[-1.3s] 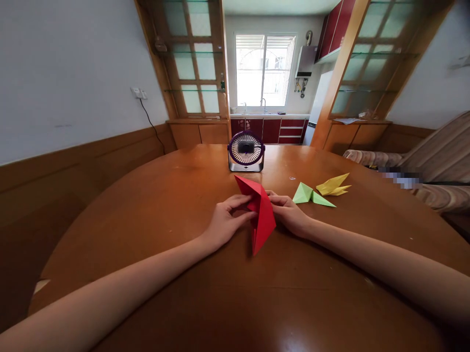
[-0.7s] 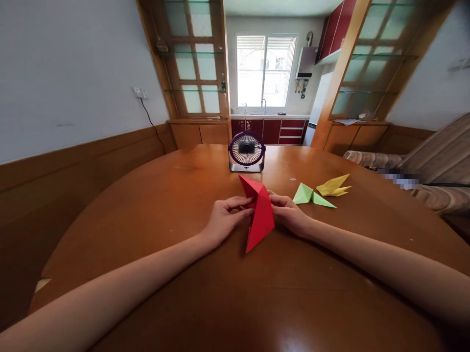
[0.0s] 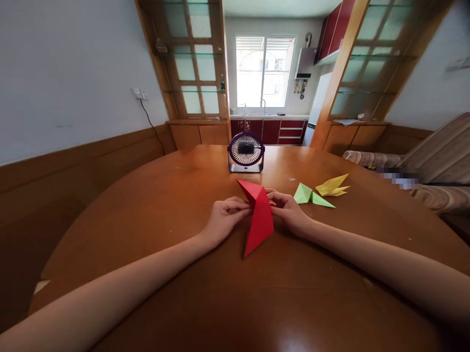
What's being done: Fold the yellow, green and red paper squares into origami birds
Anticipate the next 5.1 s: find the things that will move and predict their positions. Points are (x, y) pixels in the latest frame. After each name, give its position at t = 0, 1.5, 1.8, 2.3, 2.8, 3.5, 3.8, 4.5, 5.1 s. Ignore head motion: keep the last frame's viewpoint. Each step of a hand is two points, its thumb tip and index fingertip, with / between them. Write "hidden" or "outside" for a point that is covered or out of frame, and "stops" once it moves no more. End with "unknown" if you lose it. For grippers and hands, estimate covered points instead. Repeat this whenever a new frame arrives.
red origami paper: (259, 213) (249, 210) (257, 209) (261, 212) (263, 209) (259, 209) stops
left hand: (252, 211)/(255, 210) (244, 199)/(251, 195) (240, 196)/(249, 193) (242, 203)/(249, 197) (242, 207)/(241, 196) (251, 208)/(249, 195) (251, 205)/(252, 197) (250, 204)/(254, 196) (246, 205)/(250, 197)

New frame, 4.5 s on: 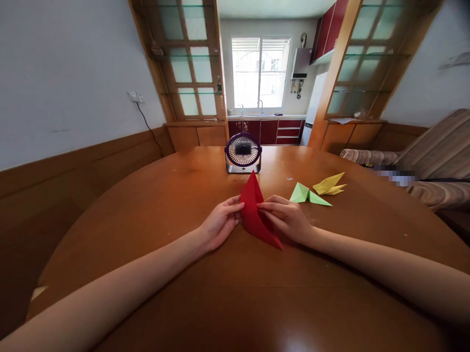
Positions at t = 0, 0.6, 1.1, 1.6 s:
red origami paper: (256, 211) (255, 209) (275, 191) (293, 183)
right hand: (265, 211)/(253, 208) (264, 211)/(254, 209) (280, 185)/(271, 187) (295, 178)/(292, 182)

